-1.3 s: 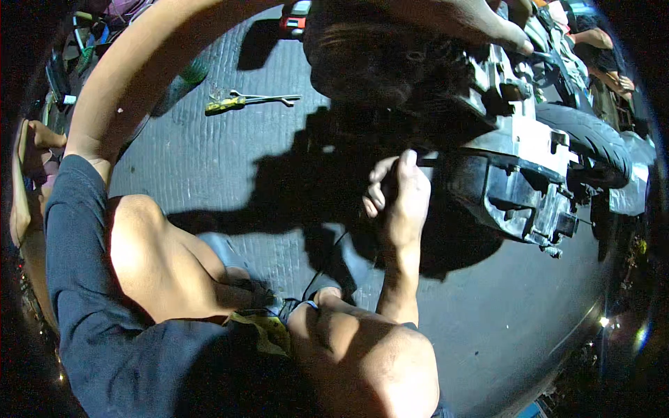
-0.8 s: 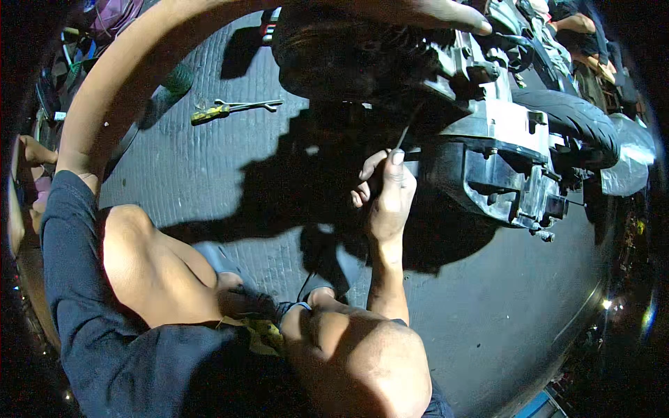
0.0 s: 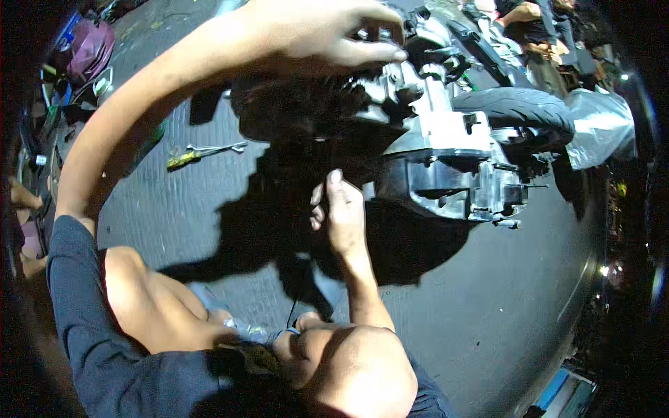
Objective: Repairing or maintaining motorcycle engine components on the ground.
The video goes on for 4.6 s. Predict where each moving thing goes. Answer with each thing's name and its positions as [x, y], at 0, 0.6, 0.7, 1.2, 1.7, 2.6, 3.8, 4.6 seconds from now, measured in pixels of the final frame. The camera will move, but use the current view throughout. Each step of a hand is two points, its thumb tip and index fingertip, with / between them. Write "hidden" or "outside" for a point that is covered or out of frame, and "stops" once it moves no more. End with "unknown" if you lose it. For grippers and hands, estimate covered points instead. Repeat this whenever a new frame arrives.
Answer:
metal T-handle socket wrench: [337, 167] [327, 175] [330, 167] [319, 170] [314, 170] [318, 165] [315, 171] [384, 147]
left hand: [386, 57]/[384, 32] [383, 64]/[392, 41] [381, 64]/[391, 41] [381, 62]/[387, 41] [383, 66]/[390, 44] [391, 67]/[393, 30] [371, 53]/[370, 31] [385, 42]/[378, 33]
right hand: [336, 174]/[315, 207] [322, 185]/[303, 208] [327, 182]/[307, 205] [312, 182]/[304, 205] [313, 182]/[297, 205] [316, 180]/[296, 206] [312, 177]/[295, 209] [372, 203]/[389, 162]

